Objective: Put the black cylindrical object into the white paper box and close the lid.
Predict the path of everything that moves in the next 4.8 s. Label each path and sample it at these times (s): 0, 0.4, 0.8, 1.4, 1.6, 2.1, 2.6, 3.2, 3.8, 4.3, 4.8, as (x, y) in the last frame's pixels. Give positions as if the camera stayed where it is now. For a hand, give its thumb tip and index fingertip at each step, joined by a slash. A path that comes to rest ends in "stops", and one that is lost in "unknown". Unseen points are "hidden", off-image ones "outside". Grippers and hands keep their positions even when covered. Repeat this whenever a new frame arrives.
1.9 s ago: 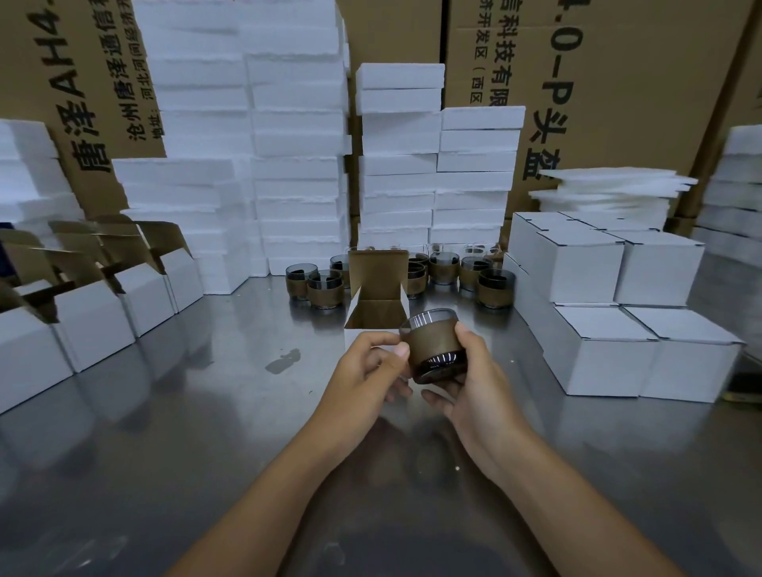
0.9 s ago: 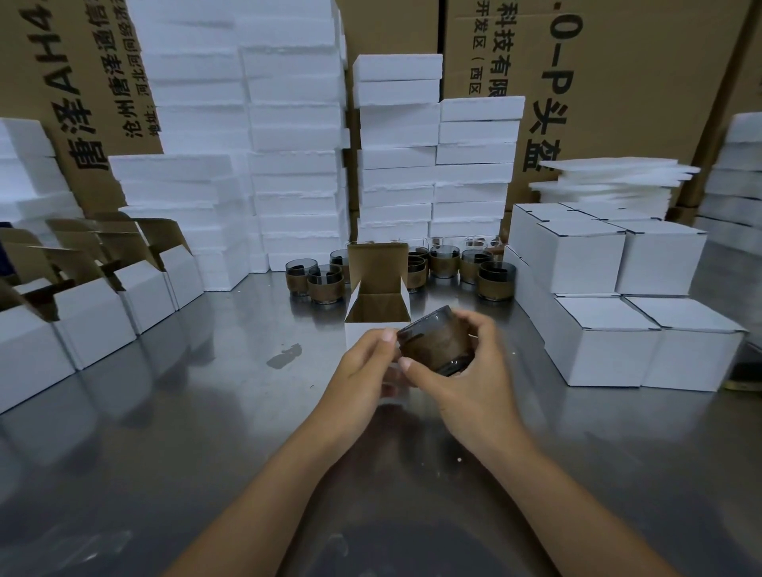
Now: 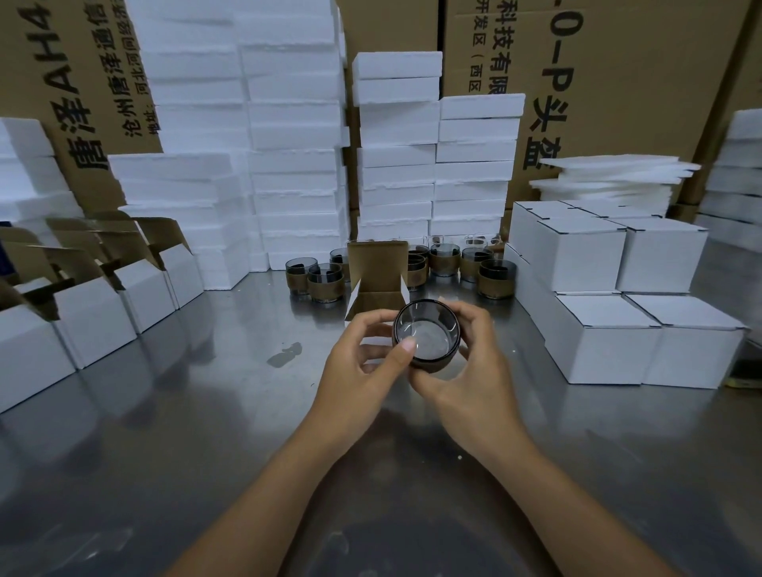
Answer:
dark glass cup with brown sleeve: (426, 334) (441, 338) (434, 349) (445, 324) (443, 318) (431, 309) (454, 309) (436, 339) (433, 355) stops
white paper box: (377, 312) (377, 312) (377, 312) (377, 312) (377, 312) (432, 361) (441, 371) (438, 369) (439, 370) (433, 375) (429, 379)
left hand: (413, 341)/(406, 313) (412, 343)/(425, 325) (424, 351)/(412, 325) (368, 326)/(370, 290) (374, 336)/(374, 306) (420, 357)/(420, 335) (426, 360)/(417, 361) (425, 361)/(414, 362) (397, 323)/(378, 293) (406, 337)/(396, 286) (399, 334)/(407, 322)
right hand: (399, 365)/(434, 306) (428, 323)/(433, 322) (446, 311)/(414, 347) (408, 341)/(465, 298) (403, 346)/(459, 281) (399, 342)/(454, 268) (418, 337)/(435, 322) (428, 336)/(428, 357) (476, 317)/(483, 295) (451, 335)/(455, 283) (478, 292)/(446, 315)

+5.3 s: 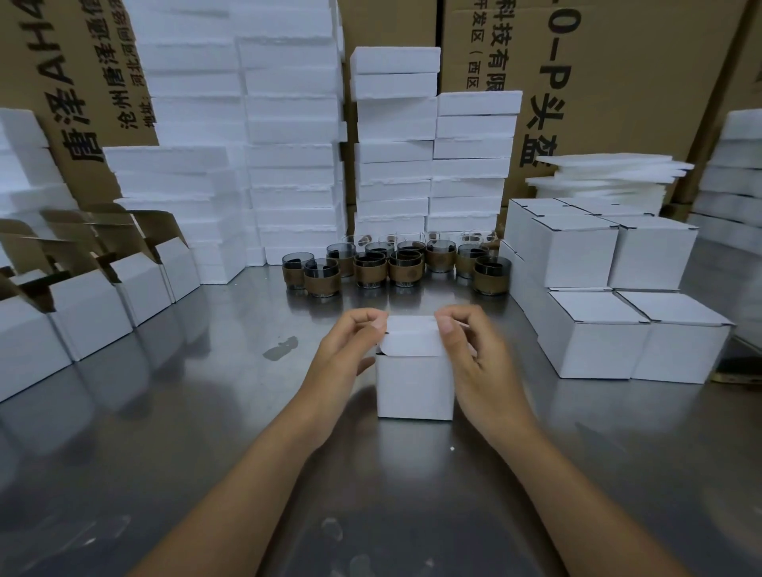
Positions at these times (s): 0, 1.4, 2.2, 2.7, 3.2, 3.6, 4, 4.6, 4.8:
white paper box: (416, 370) (419, 370) (420, 354) (620, 259) (672, 275) (665, 276) stops
left hand: (385, 320)/(395, 322) (380, 332)/(394, 319) (402, 339)/(379, 306) (390, 341)/(388, 317) (395, 349)/(393, 322) (391, 350)/(395, 329) (374, 345)/(385, 338) (8, 338)/(11, 311) outside
right hand: (442, 315)/(432, 322) (427, 333)/(433, 329) (388, 375)/(445, 309) (600, 266)/(668, 198) (651, 277)/(722, 231) (536, 273)/(548, 219) (451, 373)/(445, 371) (449, 384)/(445, 384) (448, 383)/(445, 386)

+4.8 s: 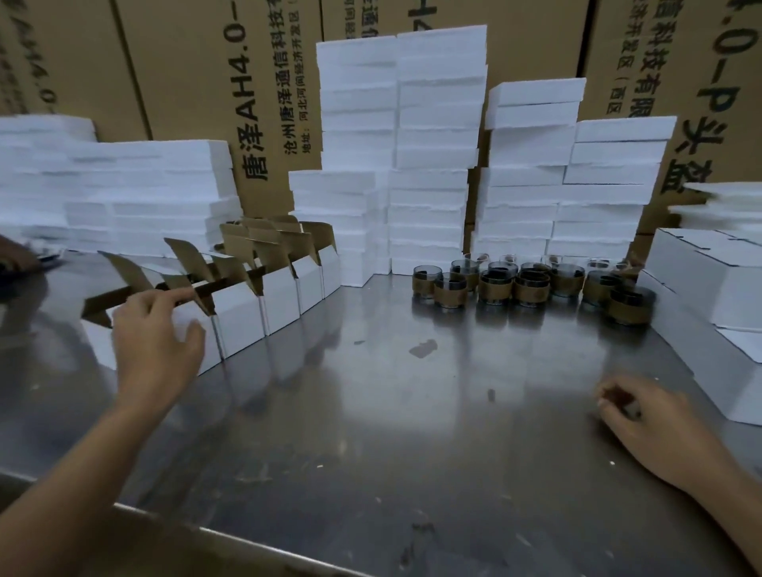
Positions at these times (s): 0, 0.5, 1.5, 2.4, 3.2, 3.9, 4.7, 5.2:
white paper box: (173, 339) (188, 319) (517, 339) (542, 327) stops
dark glass cup with brown sleeve: (449, 292) (449, 292) (449, 292) (450, 291) (442, 266) (556, 362) (577, 355) (583, 358)
left hand: (194, 323)/(187, 294) (209, 324)/(209, 290) (543, 331)/(558, 305) (461, 279)/(457, 256) (461, 258)/(445, 250) (575, 359)/(551, 340) (570, 364)/(556, 341) (574, 370)/(554, 342)
right hand: (600, 404)/(598, 406) (599, 403)/(597, 407) (590, 401)/(588, 404) (571, 408)/(571, 400) (585, 391)/(581, 393) (616, 363)/(586, 349) (605, 347)/(570, 356) (612, 347)/(574, 359)

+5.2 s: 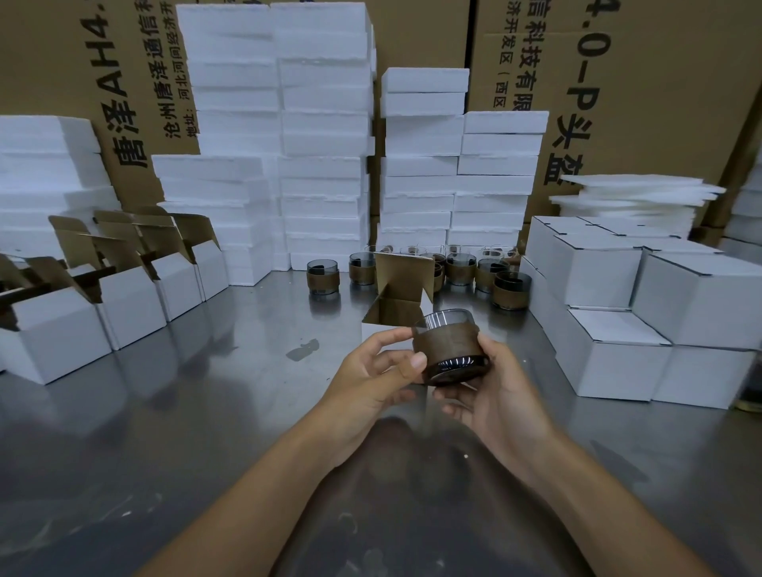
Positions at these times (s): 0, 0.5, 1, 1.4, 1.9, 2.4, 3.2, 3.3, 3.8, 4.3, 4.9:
white paper box: (396, 318) (396, 318) (396, 318) (396, 318) (396, 318) (396, 318) (396, 318) (396, 318) (396, 318) (395, 345) (456, 392)
dark glass cup with brown sleeve: (450, 347) (446, 349) (442, 357) (443, 353) (446, 354) (446, 355) (444, 364) (444, 359) (456, 341) (450, 334) (463, 324)
left hand: (424, 363)/(418, 334) (415, 348)/(433, 340) (405, 334)/(436, 335) (425, 365)/(424, 324) (431, 372)/(426, 322) (412, 350)/(430, 329) (423, 347)/(438, 343) (423, 346)/(431, 336) (391, 336)/(388, 299) (395, 343)/(397, 339) (441, 368)/(423, 375)
right hand: (468, 335)/(433, 350) (441, 359)/(453, 325) (412, 387)/(444, 329) (419, 390)/(446, 326) (423, 387)/(446, 323) (431, 369)/(452, 320) (462, 340)/(423, 363) (460, 342)/(430, 355) (424, 378)/(471, 305) (416, 375)/(468, 290) (437, 363)/(475, 330)

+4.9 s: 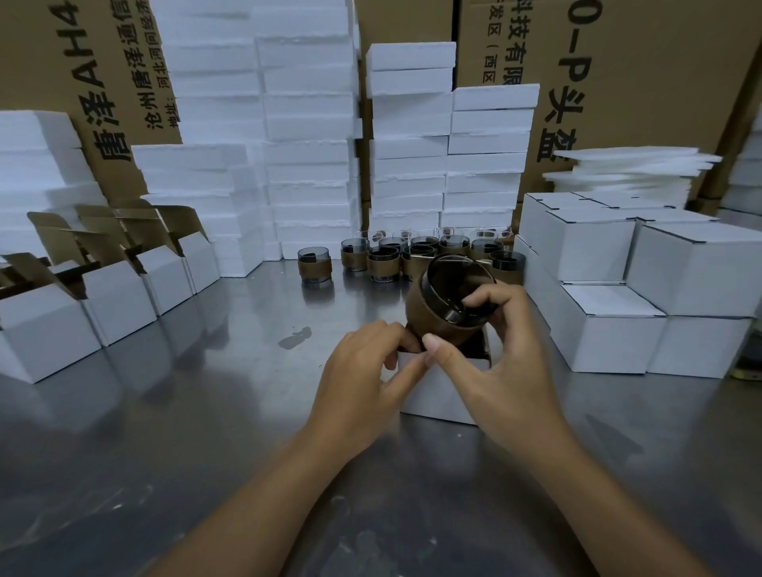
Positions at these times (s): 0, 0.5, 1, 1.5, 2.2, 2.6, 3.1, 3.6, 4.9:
white paper box: (445, 371) (448, 373) (443, 372) (443, 371) (443, 372) (440, 375) (440, 377) (437, 376) (438, 355)
dark glass cup with brown sleeve: (450, 302) (457, 305) (444, 324) (437, 342) (440, 354) (440, 354) (440, 354) hidden hidden
left hand: (430, 348)/(413, 356) (435, 352)/(418, 358) (432, 351)/(409, 359) (437, 352)/(415, 358) (416, 334)/(400, 292) (418, 343)/(415, 301) (417, 338)/(420, 322) (399, 317)/(419, 329) (398, 331)/(391, 313)
right hand: (426, 343)/(462, 307) (429, 332)/(463, 306) (429, 340)/(444, 347) (438, 335)/(444, 362) (456, 325)/(466, 300) (450, 326)/(454, 296) (454, 310)/(441, 315) (442, 335)/(440, 329) (426, 374)/(461, 307)

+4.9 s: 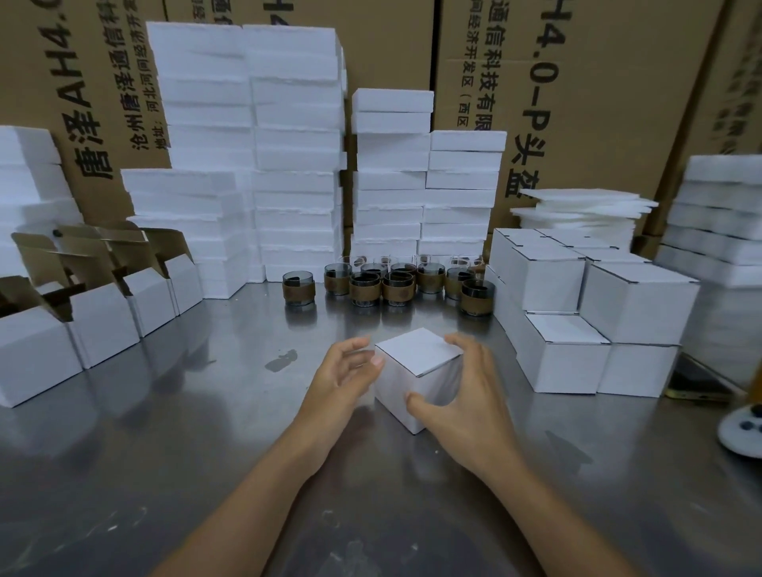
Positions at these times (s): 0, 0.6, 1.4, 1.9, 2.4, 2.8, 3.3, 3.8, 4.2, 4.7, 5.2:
white paper box: (418, 377) (550, 297) (561, 298) stops
white paper box: (31, 352) (31, 352) (31, 352) (31, 352) (31, 352) outside (29, 352) (306, 326) (361, 348) (352, 345) (356, 340)
left hand: (383, 356)/(376, 338) (374, 357)/(376, 346) (376, 353)/(380, 344) (357, 363)/(364, 355) (262, 337)/(265, 326) (25, 331)/outside (45, 335)/(36, 305) (336, 344)/(342, 317) (385, 342)/(381, 326) (353, 334)/(352, 321) (381, 333)/(369, 345)
right hand: (408, 395)/(439, 334) (529, 298)/(563, 259) (531, 291)/(564, 257) (416, 371)/(412, 379) (422, 383)/(420, 392) (417, 390)/(414, 394) (414, 387)/(415, 393) (415, 386)/(414, 394) (407, 379)/(398, 351) (397, 355)/(397, 322) (411, 294)/(409, 271)

